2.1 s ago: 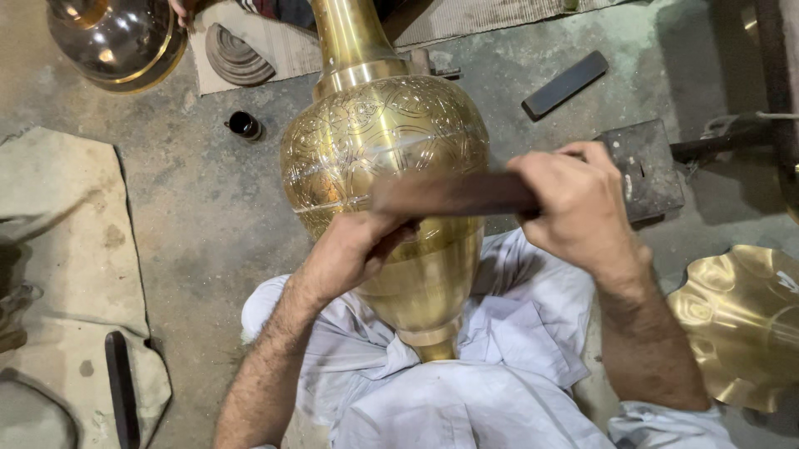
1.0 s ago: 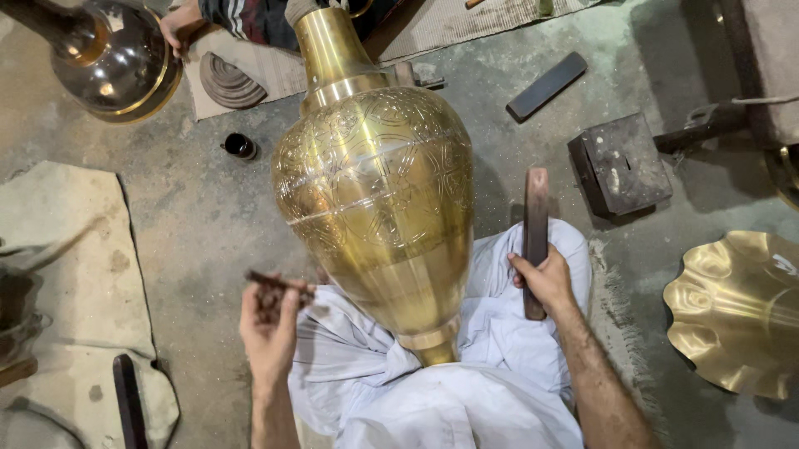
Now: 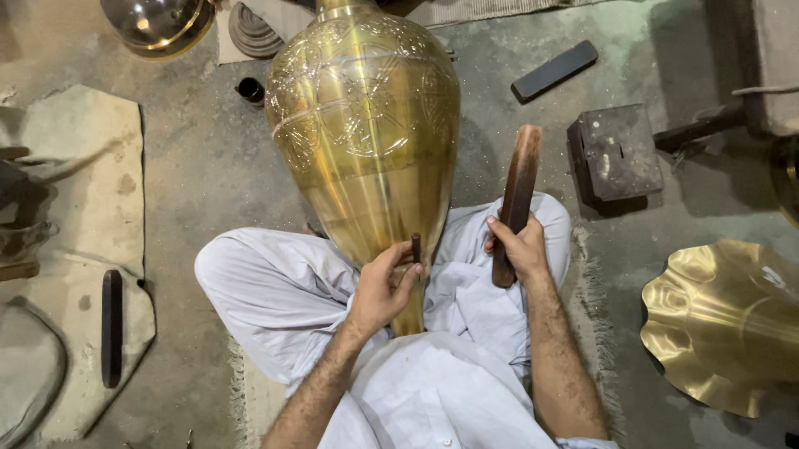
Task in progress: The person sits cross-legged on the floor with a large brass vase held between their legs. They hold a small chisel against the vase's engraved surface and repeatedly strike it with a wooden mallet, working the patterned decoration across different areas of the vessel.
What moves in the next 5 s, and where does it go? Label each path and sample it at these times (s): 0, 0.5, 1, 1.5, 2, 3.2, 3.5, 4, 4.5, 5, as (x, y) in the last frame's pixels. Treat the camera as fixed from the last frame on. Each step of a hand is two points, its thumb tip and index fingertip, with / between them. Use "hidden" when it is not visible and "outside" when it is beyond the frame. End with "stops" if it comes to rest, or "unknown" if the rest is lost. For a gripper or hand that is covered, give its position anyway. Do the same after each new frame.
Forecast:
wooden mallet stick: (516, 206) (513, 213) (520, 212) (522, 201) (462, 126) (415, 61) (427, 97) (429, 92) (438, 84) (445, 52)
small metal chisel: (416, 253) (394, 243) (335, 185) (363, 135) (378, 121) (383, 122) (383, 128) (391, 127) stops
left hand: (422, 263)/(418, 238) (400, 261)/(398, 236) (348, 202)/(343, 180) (374, 159)/(363, 127) (388, 147)/(373, 104) (369, 150)/(375, 119) (381, 149)/(390, 126) (378, 153)/(391, 120) (388, 149)/(392, 129) (376, 153)/(385, 115)
right hand: (478, 202)/(491, 198) (479, 217)/(490, 212) (488, 217)/(496, 214) (491, 218)/(506, 208) (494, 166)/(499, 116) (488, 118)/(467, 53) (491, 132)/(474, 73) (485, 127)/(476, 71) (488, 126)/(482, 77) (480, 115)/(493, 50)

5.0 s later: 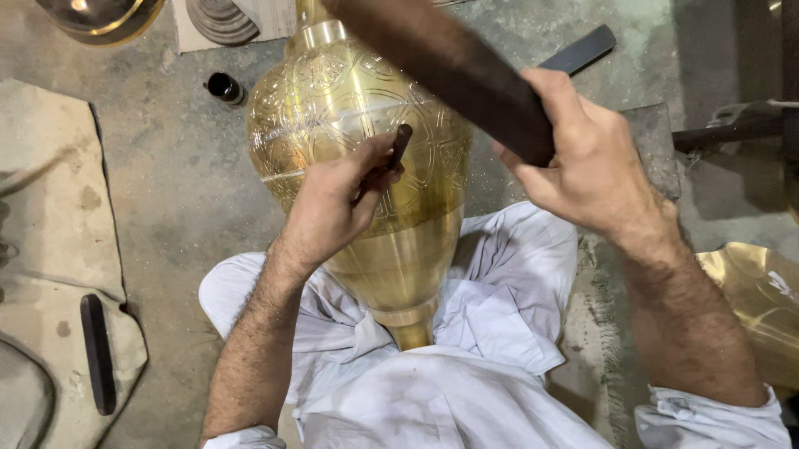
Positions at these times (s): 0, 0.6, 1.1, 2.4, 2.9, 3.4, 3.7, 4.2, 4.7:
wooden mallet stick: (462, 72) (418, 108) (360, 117) (358, 163) (364, 187) (344, 192) (322, 174) (358, 164) (413, 141)
small metal chisel: (398, 148) (387, 153) (365, 164) (361, 195) (358, 220) (357, 217) (361, 207) (361, 200) (386, 176)
left hand: (380, 180)/(389, 139) (384, 180)/(377, 144) (380, 183)/(364, 162) (375, 200)/(348, 181) (377, 210)/(358, 197) (376, 205)/(350, 186) (377, 197)/(354, 183) (382, 196)/(365, 183) (381, 194)/(378, 161)
right hand: (501, 144)/(521, 74) (500, 133)/(480, 80) (473, 137)/(428, 80) (425, 154)/(426, 124) (405, 173)/(391, 139) (392, 179)/(392, 145) (420, 156)/(395, 128) (432, 148)/(423, 122) (493, 144)/(471, 112)

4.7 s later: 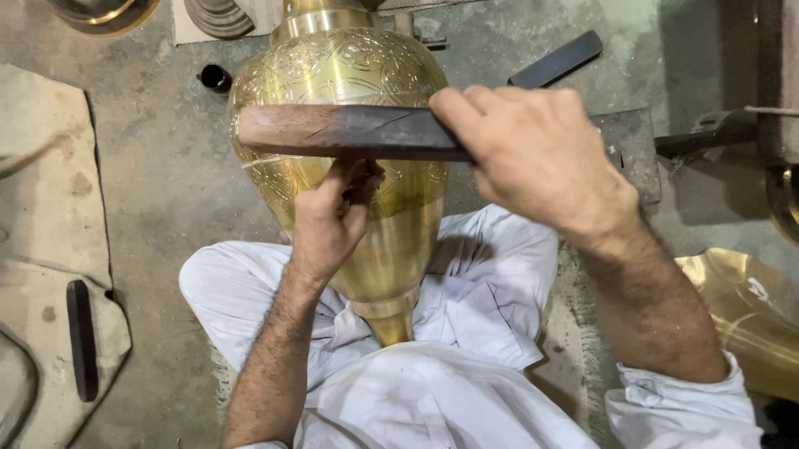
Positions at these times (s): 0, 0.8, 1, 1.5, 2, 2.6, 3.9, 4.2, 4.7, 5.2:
wooden mallet stick: (393, 132) (540, 104) (555, 133) (536, 213) (455, 180) (335, 69) (330, 161) (374, 156) (368, 170) (329, 153)
small metal chisel: (370, 168) (407, 162) (414, 168) (425, 188) (351, 132) (340, 149) (341, 218) (339, 211) (341, 207) (343, 204)
left hand: (364, 187)/(362, 153) (392, 188)/(410, 151) (397, 189)/(419, 157) (399, 201)/(427, 183) (358, 159)/(350, 123) (354, 169)/(337, 135) (360, 197)/(352, 188) (362, 201)/(345, 186) (364, 205)/(356, 190) (363, 185)/(352, 177)
right hand: (472, 138)/(449, 105) (484, 183)/(517, 143) (489, 196)/(517, 178) (476, 252)/(503, 236) (473, 236)/(485, 206) (467, 135)/(453, 64) (404, 139)/(396, 110) (443, 153)/(413, 104) (413, 149)/(381, 109) (401, 133)/(398, 102)

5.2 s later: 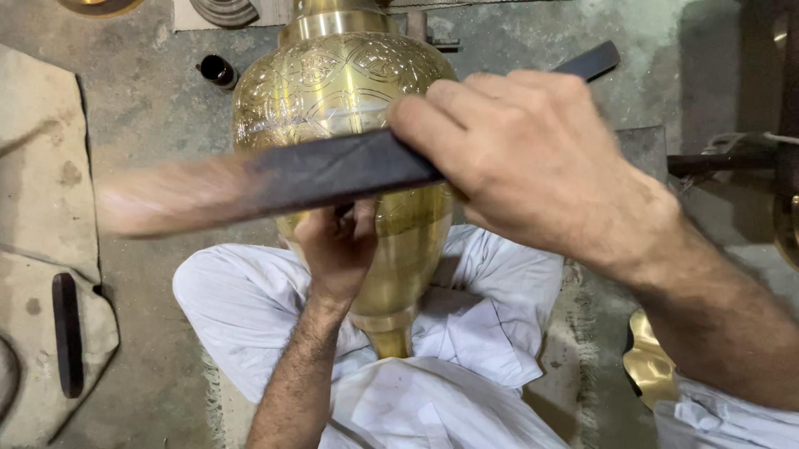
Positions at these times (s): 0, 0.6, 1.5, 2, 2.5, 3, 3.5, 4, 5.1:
wooden mallet stick: (337, 170) (405, 125) (462, 107) (483, 114) (452, 152) (415, 181) (403, 179) (402, 155) (486, 117)
small metal chisel: (345, 211) (372, 163) (406, 153) (412, 155) (390, 169) (345, 212) (340, 215) (347, 206) (410, 163)
left hand: (367, 193)/(356, 184) (370, 182)/(363, 140) (393, 179)/(406, 145) (393, 185)/(407, 152) (385, 191)/(387, 168) (365, 200)/(355, 181) (369, 213)/(346, 204) (372, 205)/(349, 190) (396, 190)/(409, 154)
right hand: (414, 152)/(414, 119) (494, 136)/(479, 106) (492, 176)/(509, 131) (495, 196)/(522, 160) (507, 203)/(516, 158) (494, 177)/(477, 150) (479, 172)/(466, 153) (502, 178)/(494, 138) (498, 174)/(520, 136)

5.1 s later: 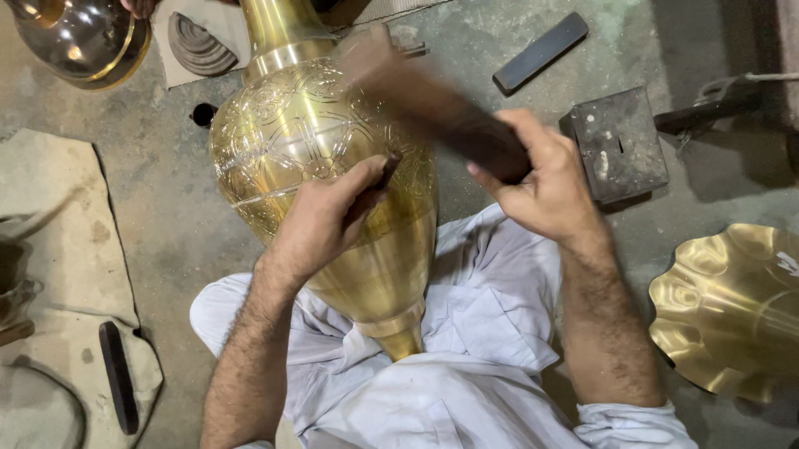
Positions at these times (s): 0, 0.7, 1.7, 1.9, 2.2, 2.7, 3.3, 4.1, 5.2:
wooden mallet stick: (449, 115) (518, 158) (472, 220) (473, 239) (480, 225) (463, 219) (533, 217) (472, 166) (404, 180)
small metal chisel: (387, 171) (416, 180) (428, 218) (429, 224) (433, 217) (436, 204) (435, 204) (388, 177) (305, 230)
left hand: (379, 199)/(384, 163) (390, 203)/(415, 172) (401, 228)/(431, 218) (400, 227)/(424, 223) (407, 228)/(444, 223) (407, 216)/(433, 205) (405, 208)/(444, 198) (379, 202)/(385, 176) (334, 219)/(317, 206)
right hand: (473, 167)/(485, 127) (495, 205)/(512, 186) (454, 241)/(475, 224) (447, 242)/(466, 228) (439, 246)/(459, 238) (442, 251)/(458, 234) (477, 231)/(490, 225) (512, 199)/(517, 174) (478, 174)/(461, 135)

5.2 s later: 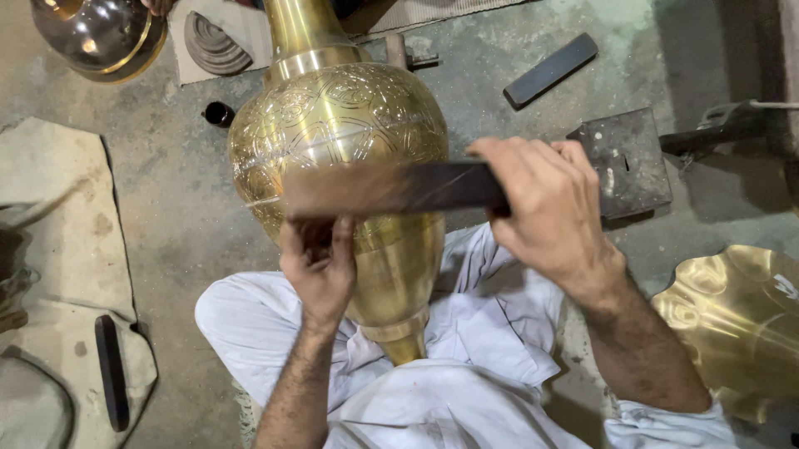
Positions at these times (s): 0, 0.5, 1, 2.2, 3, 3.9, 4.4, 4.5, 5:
wooden mallet stick: (418, 187) (465, 167) (414, 191) (362, 159) (406, 163) (469, 158) (459, 177) (466, 168) (474, 175)
small metal chisel: (315, 232) (353, 189) (337, 250) (367, 198) (358, 207) (389, 182) (400, 184) (403, 185) (423, 194)
left hand: (343, 222)/(327, 208) (365, 204)/(350, 178) (360, 227)/(352, 226) (368, 207)/(363, 190) (374, 212)/(371, 190) (388, 207)/(390, 173) (394, 210)/(402, 173) (395, 211)/(406, 174) (402, 210)/(418, 191)
right hand: (491, 185)/(477, 146) (509, 182)/(511, 159) (438, 178)/(418, 151) (450, 166)/(420, 127) (466, 157)/(438, 130) (482, 203)/(499, 175) (484, 219)/(500, 192) (482, 209)/(502, 183) (482, 214)/(501, 182)

